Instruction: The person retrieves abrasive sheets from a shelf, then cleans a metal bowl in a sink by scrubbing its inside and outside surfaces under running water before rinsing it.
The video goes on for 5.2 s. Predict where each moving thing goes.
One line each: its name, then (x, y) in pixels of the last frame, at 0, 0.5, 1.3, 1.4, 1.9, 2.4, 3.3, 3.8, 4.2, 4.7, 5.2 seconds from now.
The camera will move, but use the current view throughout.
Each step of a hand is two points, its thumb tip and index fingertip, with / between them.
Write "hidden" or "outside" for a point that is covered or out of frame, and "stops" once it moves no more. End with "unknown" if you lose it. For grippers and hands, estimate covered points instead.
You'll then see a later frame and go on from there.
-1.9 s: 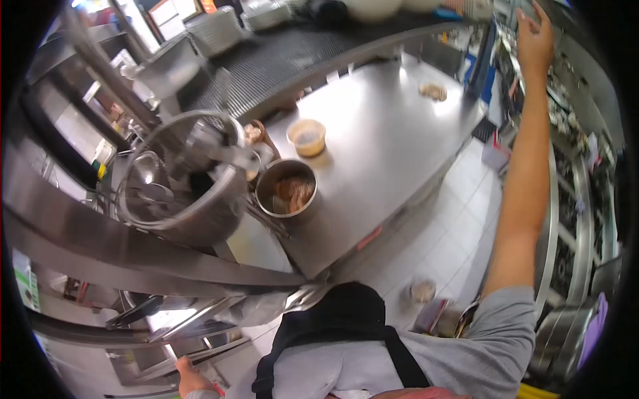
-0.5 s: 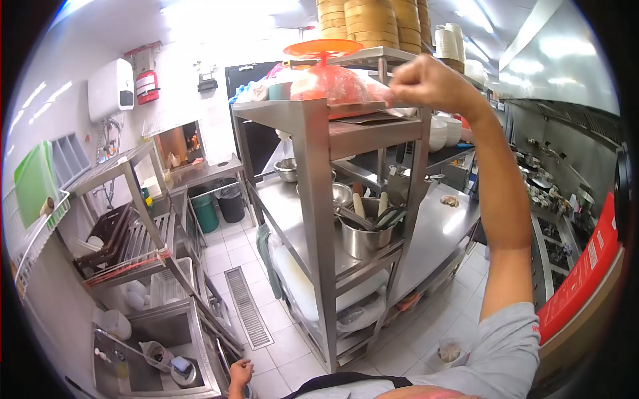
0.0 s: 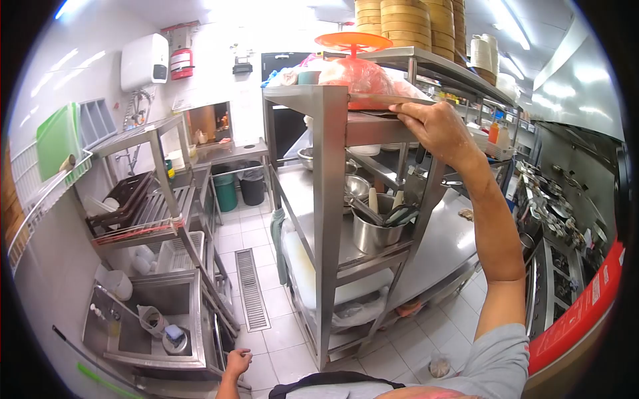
small yellow 3M abrasive sheet: hidden hidden hidden (458, 131) (461, 224) (414, 254) (232, 143) (386, 45) (407, 45) (395, 35) (250, 217)
large yellow abrasive sheets: (377, 114) (390, 111) (435, 124) (459, 123) (459, 190) (557, 136) (484, 110) (482, 119) (468, 119) (400, 115) hidden
orange kitchen scale wrapped in plastic: (354, 75) (354, 75) (372, 77) (371, 81) (387, 96) (387, 96) (387, 96) (387, 96) (385, 92) (390, 81) hidden
left hand: (250, 355)/(249, 352) (247, 309)/(245, 302) (363, 73)/(354, 56) (371, 75)/(361, 65) (454, 247)/(429, 206) (409, 261)/(405, 251) (169, 164)/(189, 138) (344, 37)/(353, 41) (366, 17)/(370, 24) (372, 22)/(367, 27) (257, 178)/(258, 168)
right hand: (406, 117)/(401, 110) (426, 117)/(420, 108) (473, 134)/(472, 128) (524, 138)/(526, 131) (511, 212)/(510, 210) (560, 141)/(560, 135) (536, 110)/(525, 92) (515, 129)/(502, 115) (506, 122)/(492, 103) (428, 122)/(419, 108) (391, 269)/(376, 225)

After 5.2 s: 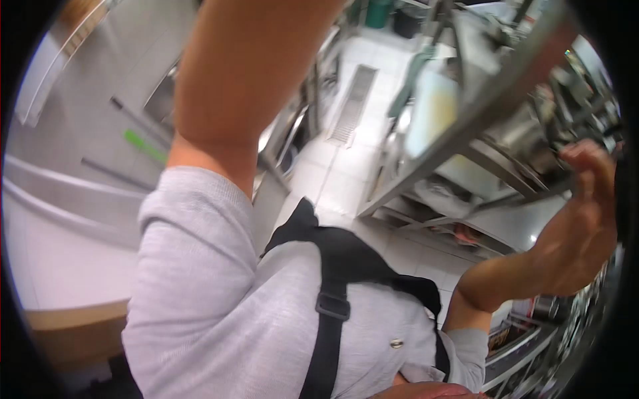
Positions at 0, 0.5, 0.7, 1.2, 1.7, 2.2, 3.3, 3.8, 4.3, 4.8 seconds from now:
small yellow 3M abrasive sheet: (421, 20) (281, 107) (268, 105) (245, 96) (242, 102) (249, 96) (280, 98) stops
stainless steel bowl: (247, 118) (247, 118) (247, 118) (247, 118) (247, 118) (247, 118) (245, 118) (250, 120) (260, 127) (251, 112)
right hand: (593, 211)/(605, 138) (277, 94)/(281, 92) (265, 93)/(267, 83) (243, 88)/(239, 82) (240, 91)/(240, 93) (247, 86)/(247, 88) (246, 111)/(238, 101) (248, 102)/(245, 94) (250, 104)/(256, 106) (243, 99)/(244, 97)

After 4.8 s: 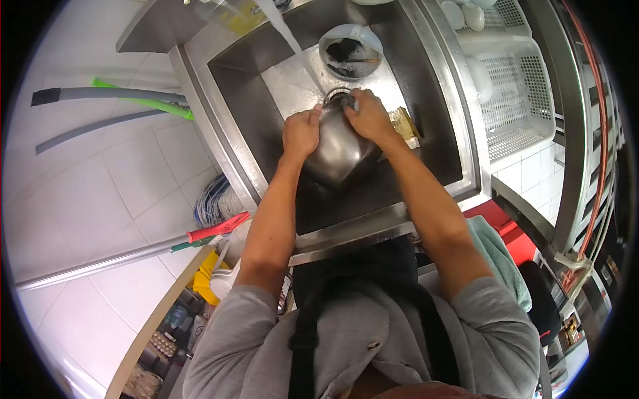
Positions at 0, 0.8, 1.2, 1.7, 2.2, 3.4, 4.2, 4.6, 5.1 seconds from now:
stainless steel bowl: (337, 145) (338, 143) (316, 126) (314, 107) (322, 127) (324, 122) (322, 131) (318, 128) (315, 125)
blue sponge with steel wool scourer: (350, 103) (337, 97) (320, 127) (314, 84) (320, 85) (365, 101) (332, 120) (340, 122) (340, 109)
left hand: (318, 104)/(314, 121) (303, 126)/(303, 144) (284, 130)/(297, 141) (282, 94)/(295, 109) (283, 127)/(299, 143) (294, 133)/(302, 140) (312, 125)/(318, 138) (311, 126)/(316, 138) (305, 117)/(308, 129)
right hand: (345, 109)/(352, 95) (332, 101)/(339, 90) (318, 134)/(317, 119) (305, 91)/(309, 75) (312, 89)/(319, 78) (357, 101)/(364, 93) (333, 119)/(335, 108) (338, 118)/(340, 108) (335, 111)/(338, 100)

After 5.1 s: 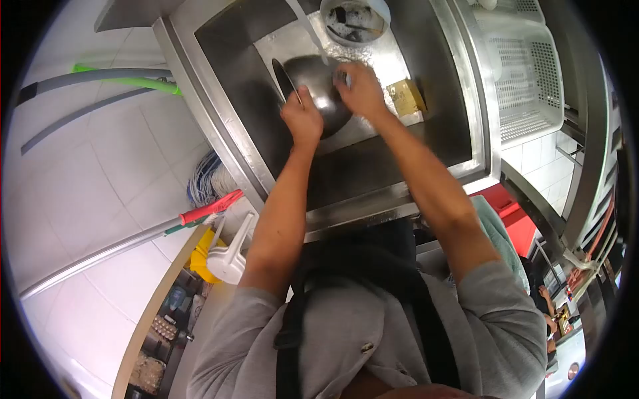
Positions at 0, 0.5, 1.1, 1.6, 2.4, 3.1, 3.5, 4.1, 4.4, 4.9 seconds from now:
stainless steel bowl: (313, 96) (317, 92) (319, 94) (316, 92) (311, 85) (324, 103) (333, 113) (344, 116) (348, 122) (326, 117)
blue sponge with steel wool scourer: (342, 78) (338, 60) (342, 66) (337, 64) (344, 72) (335, 56) (324, 85) (327, 71) (326, 81) (362, 48)
left hand: (303, 87)/(306, 100) (302, 80)/(305, 96) (303, 83)/(306, 94) (304, 79)/(303, 96) (299, 69)/(304, 80) (282, 90)/(297, 97) (307, 99)/(315, 116) (340, 122)/(331, 134) (324, 112)/(322, 124) (251, 102)/(265, 116)
right hand: (336, 80)/(339, 69) (330, 70)/(332, 58) (336, 69)/(340, 58) (337, 68)/(337, 57) (338, 72)/(344, 59) (326, 64)/(332, 48) (318, 87)/(324, 72) (329, 72)/(332, 63) (324, 87)/(321, 60) (350, 45)/(349, 35)

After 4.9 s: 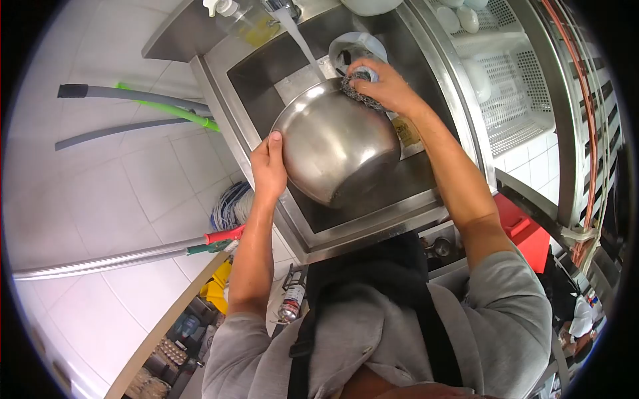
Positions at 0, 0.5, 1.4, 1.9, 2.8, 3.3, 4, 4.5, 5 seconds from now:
stainless steel bowl: (336, 143) (338, 139) (330, 127) (323, 129) (329, 125) (329, 129) (358, 147) (355, 146) (344, 139)
blue sponge with steel wool scourer: (361, 85) (338, 80) (327, 110) (322, 121) (330, 103) (343, 107) (330, 120) (360, 96) (359, 80)
left hand: (277, 130)/(287, 143) (295, 144)/(296, 162) (294, 130)/(303, 134) (295, 128)/(308, 134) (298, 132)/(309, 134) (298, 140)/(310, 143) (320, 137)/(328, 146) (305, 151)/(317, 173) (286, 152)/(299, 173)
right hand: (352, 83)/(351, 75) (332, 92)/(328, 82) (324, 112)/(325, 101) (321, 120)/(319, 111) (319, 105)/(325, 97) (340, 102)/(344, 97) (336, 127)/(321, 114) (354, 102)/(348, 94) (349, 85)/(344, 79)

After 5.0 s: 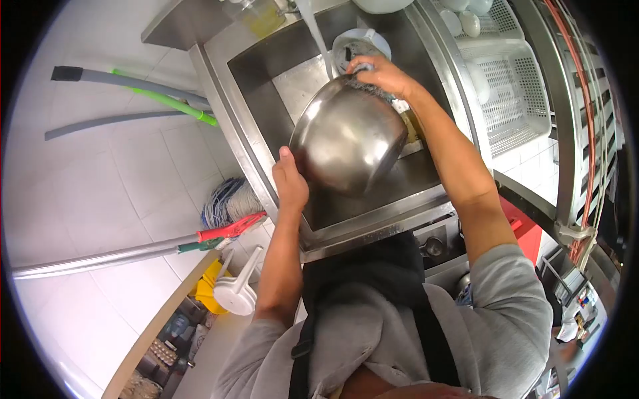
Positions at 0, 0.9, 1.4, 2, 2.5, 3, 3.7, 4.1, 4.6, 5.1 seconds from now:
stainless steel bowl: (348, 135) (327, 126) (327, 119) (333, 122) (339, 119) (342, 116) (349, 125) (358, 133) (352, 129) (353, 136)
blue sponge with steel wool scourer: (364, 77) (344, 122) (351, 125) (360, 103) (357, 92) (348, 79) (340, 89) (351, 104) (342, 126) (382, 100)
left hand: (289, 146)/(301, 168) (301, 118)/(315, 132) (294, 108)/(301, 112) (297, 118)/(305, 122) (302, 108)/(310, 115) (304, 102)/(311, 112) (315, 98)/(322, 105) (324, 108)/(330, 118) (318, 109)/(323, 112) (311, 129)/(317, 137)
right hand: (355, 81)/(349, 75) (344, 115)/(346, 108) (348, 119)/(351, 115) (353, 103)/(359, 96) (347, 97)/(349, 90) (339, 85)/(341, 80) (337, 99)/(339, 92) (348, 108)/(347, 103) (338, 132)/(339, 126) (376, 95)/(384, 91)

